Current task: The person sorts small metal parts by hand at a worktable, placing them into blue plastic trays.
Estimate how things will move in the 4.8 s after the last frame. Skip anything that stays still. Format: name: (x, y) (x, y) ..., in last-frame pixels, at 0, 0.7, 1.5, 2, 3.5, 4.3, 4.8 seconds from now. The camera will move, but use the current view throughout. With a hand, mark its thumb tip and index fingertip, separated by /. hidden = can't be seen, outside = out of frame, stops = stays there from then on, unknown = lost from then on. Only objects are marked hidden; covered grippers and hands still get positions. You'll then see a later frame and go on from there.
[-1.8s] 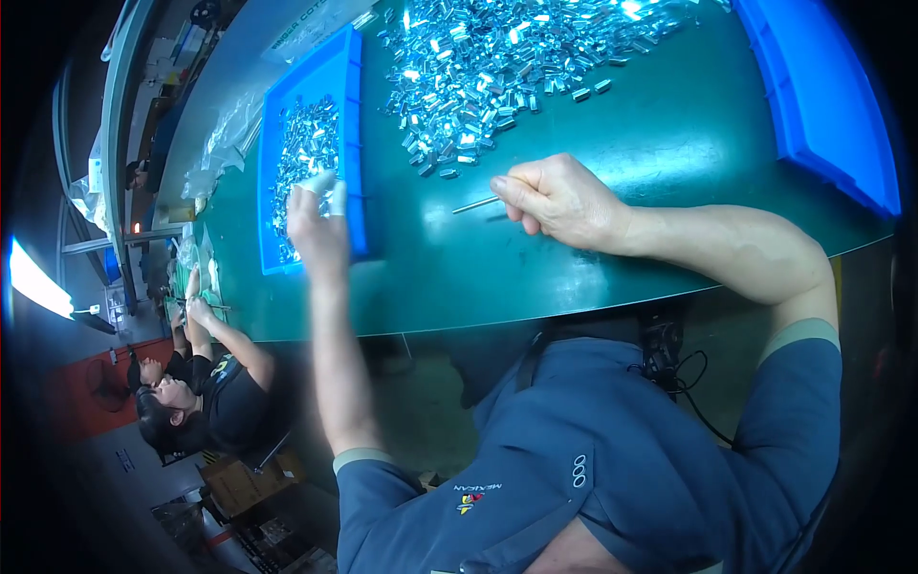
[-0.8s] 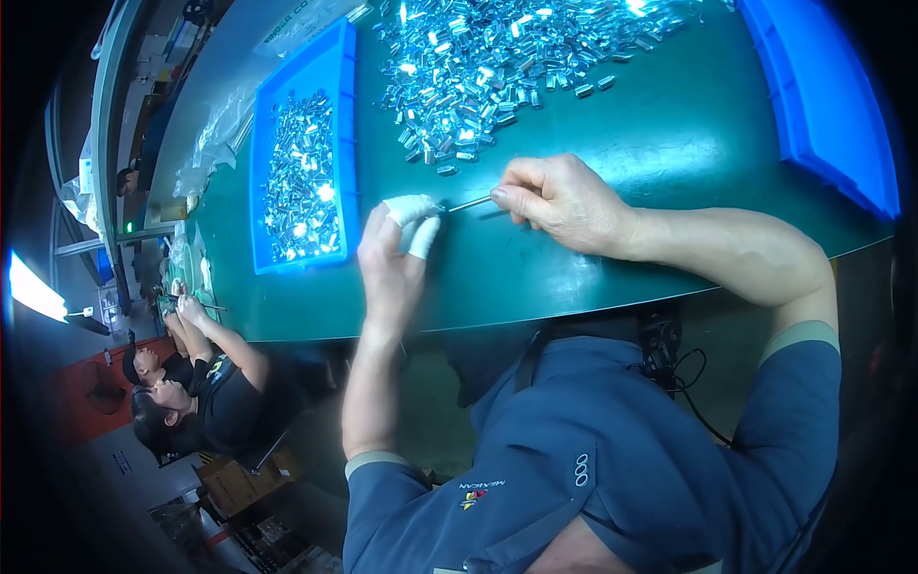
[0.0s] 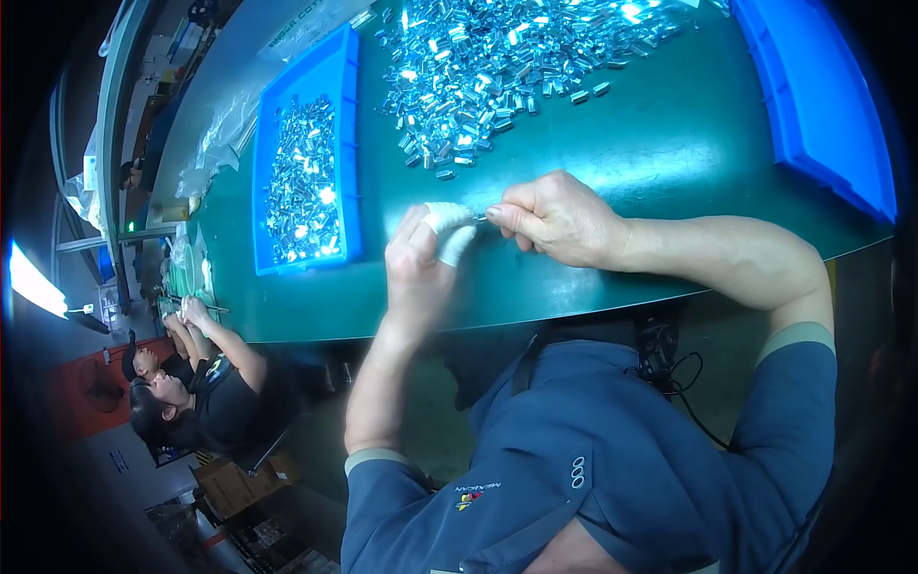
thin metal rod: (480, 218) (470, 213) (467, 205) (472, 211) (468, 197) (486, 220) (474, 210)
small shiny metal sleeve: (445, 174) (445, 174) (445, 174) (445, 174) (426, 215) (484, 222) hidden
left hand: (474, 230)/(467, 219) (414, 178)/(410, 159) (439, 220)/(434, 205) (453, 223)/(452, 208) (447, 223)/(433, 205) (482, 232)/(475, 219) (351, 204)/(340, 194)
right hand: (490, 212)/(509, 234) (488, 197)/(512, 235) (490, 202)/(504, 222) (489, 201)/(509, 233) (492, 188)/(507, 213) (492, 212)/(511, 231) (491, 183)/(516, 228)

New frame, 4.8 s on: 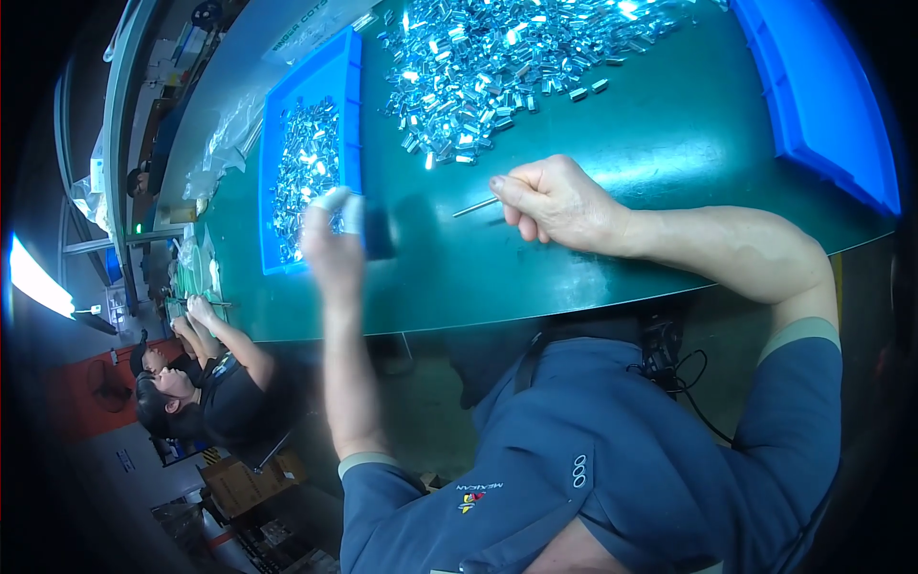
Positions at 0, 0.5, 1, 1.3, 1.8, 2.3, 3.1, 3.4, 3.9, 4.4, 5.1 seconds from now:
thin metal rod: (478, 207) (478, 209) (470, 203) (475, 205) (481, 213) (484, 213) (479, 203) (475, 170) (484, 184) (500, 189) (490, 177)
small shiny metal sleeve: hidden (427, 165) (443, 208) (453, 211) (464, 216) (480, 213) hidden hidden hidden hidden hidden
small shiny metal sleeve: hidden hidden hidden hidden hidden hidden hidden (429, 155) (469, 186) (494, 193) hidden
left hand: (359, 201)/(347, 192) (426, 188)/(425, 166) (440, 215)/(434, 201) (456, 223)/(448, 208) (467, 226)/(461, 216) (480, 225)/(473, 214) (364, 180)/(354, 165) (425, 169)/(420, 152) (462, 197)/(457, 185) (489, 206)/(481, 190) (403, 192)/(393, 181)
right hand: (495, 181)/(519, 225) (493, 189)/(519, 227) (495, 200)/(511, 217) (496, 201)/(514, 216) (496, 203)/(517, 231) (491, 201)/(510, 226) (494, 181)/(519, 221) (496, 167)/(515, 193) (500, 179)/(517, 193) (504, 180)/(518, 198) (506, 158)/(527, 199)

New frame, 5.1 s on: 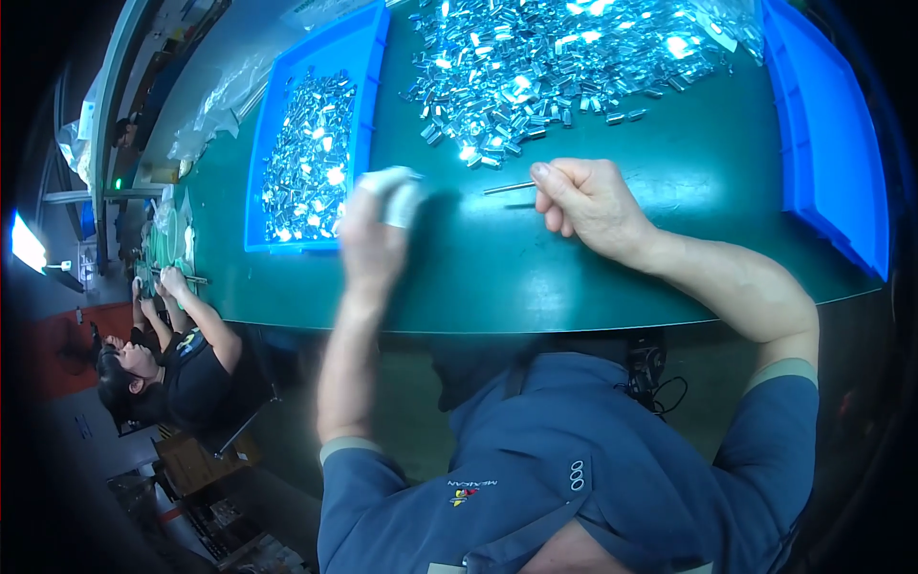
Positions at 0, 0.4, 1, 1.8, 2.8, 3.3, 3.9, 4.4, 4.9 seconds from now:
thin metal rod: (509, 187) (503, 197) (495, 186) (501, 198) (495, 202) (495, 190) (494, 191) (499, 212) (497, 203)
small shiny metal sleeve: hidden (430, 134) (444, 183) (481, 200) hidden hidden hidden hidden hidden
small shiny metal sleeve: hidden hidden hidden hidden hidden (439, 157) (466, 193) (489, 214) hidden
left hand: (410, 188)/(402, 175) (405, 155)/(412, 126) (435, 192)/(436, 171) (475, 211)/(472, 200) (337, 165)/(332, 147) (439, 175)/(431, 155) (458, 205)/(457, 190) (483, 224)/(480, 211) (386, 171)/(379, 146)
right hand: (530, 170)/(542, 214) (524, 179)/(536, 219) (518, 185)/(526, 213) (518, 188)/(526, 214) (517, 185)/(531, 226) (518, 183)/(526, 217) (517, 193)/(522, 212) (509, 202)/(524, 233) (518, 186)/(532, 230)

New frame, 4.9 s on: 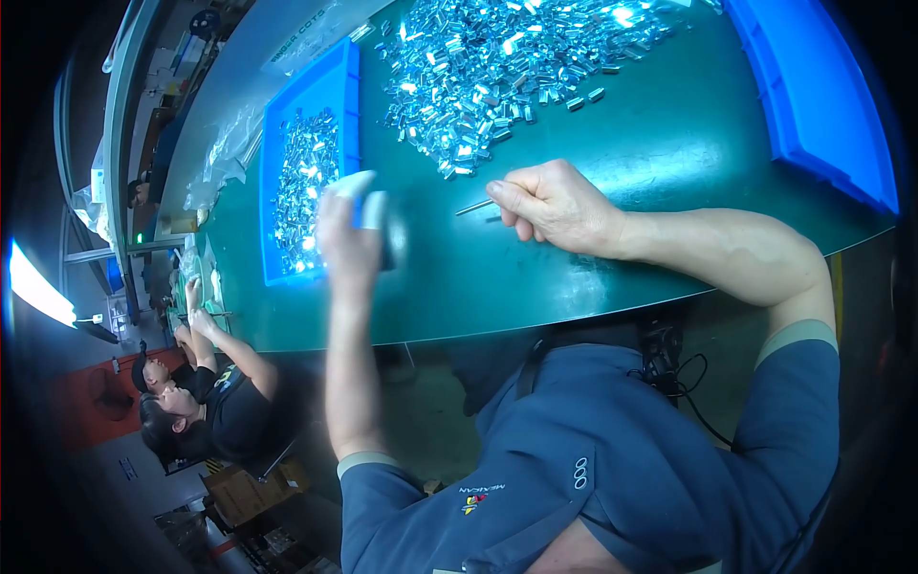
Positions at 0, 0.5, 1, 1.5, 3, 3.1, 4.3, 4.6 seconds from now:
small shiny metal sleeve: hidden (443, 205) (454, 213) (483, 208) hidden hidden hidden hidden
small shiny metal sleeve: hidden hidden hidden hidden (442, 202) (442, 202) (477, 215) hidden
left hand: (377, 194)/(365, 173) (444, 217)/(440, 201) (449, 226)/(444, 213) (476, 222)/(470, 210) (440, 210)/(433, 188) (440, 210)/(433, 189) (474, 224)/(466, 211) (345, 206)/(337, 198)

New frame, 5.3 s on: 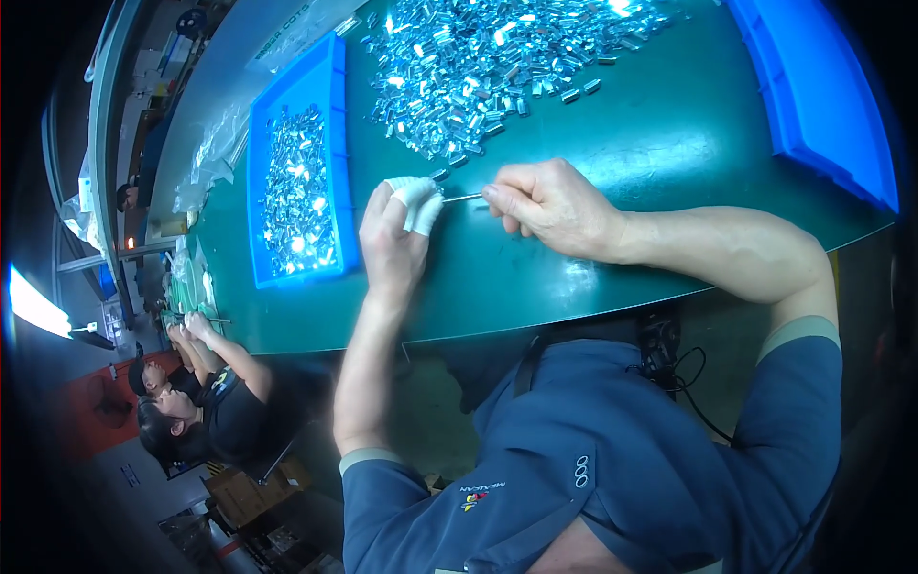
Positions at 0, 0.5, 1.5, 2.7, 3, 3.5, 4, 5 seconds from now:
thin metal rod: (465, 198) (473, 207) (478, 222) (508, 222) (506, 223) (482, 256) (493, 227) (494, 208)
small shiny metal sleeve: (439, 197) (460, 210) (466, 227) (485, 234) (484, 235) (481, 258) (488, 230) (486, 214)
left hand: (440, 200)/(431, 187) (461, 220)/(455, 204) (468, 237)/(460, 227) (502, 239)/(481, 225) (502, 239)/(476, 227) (484, 271)/(474, 256) (493, 243)/(480, 231) (487, 224)/(476, 212)
right hand: (485, 193)/(500, 218) (485, 200)/(504, 224) (493, 225)/(511, 219) (513, 230)/(516, 220) (511, 230)/(504, 223) (502, 260)/(490, 238) (493, 226)/(519, 235) (496, 197)/(519, 219)

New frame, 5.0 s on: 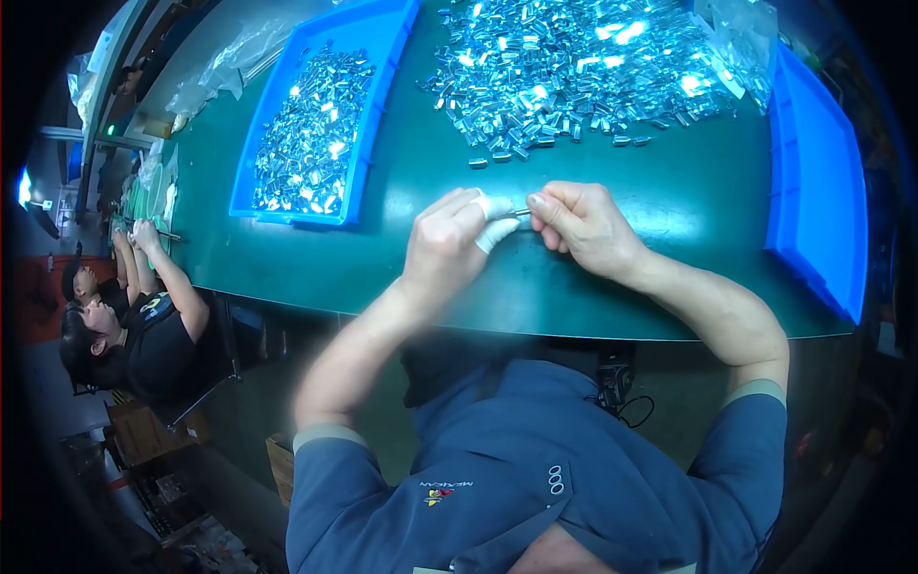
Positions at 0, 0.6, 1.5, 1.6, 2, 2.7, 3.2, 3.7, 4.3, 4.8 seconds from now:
thin metal rod: (522, 212) (496, 220) (514, 180) (513, 181) (508, 188) (513, 198) (519, 219) (516, 208) (506, 193) (506, 183)
small shiny metal sleeve: (478, 162) (478, 162) (483, 178) (482, 181) (476, 182) (483, 196) (513, 215) (498, 203) hidden hidden
left hand: (511, 225)/(505, 210) (357, 151)/(348, 131) (473, 191)/(469, 176) (473, 195)/(469, 178) (469, 194)/(474, 177) (493, 214)/(496, 191) (507, 228)/(510, 207) (492, 220)/(491, 199) (430, 159)/(424, 130) (461, 190)/(458, 176)
right hand: (529, 203)/(540, 231) (520, 216)/(538, 223) (536, 185)/(536, 192) (538, 185)/(537, 191) (537, 192)/(538, 197) (535, 202)/(540, 202) (526, 222)/(539, 223) (529, 195)/(543, 230) (532, 185)/(550, 215) (533, 183)/(537, 194)

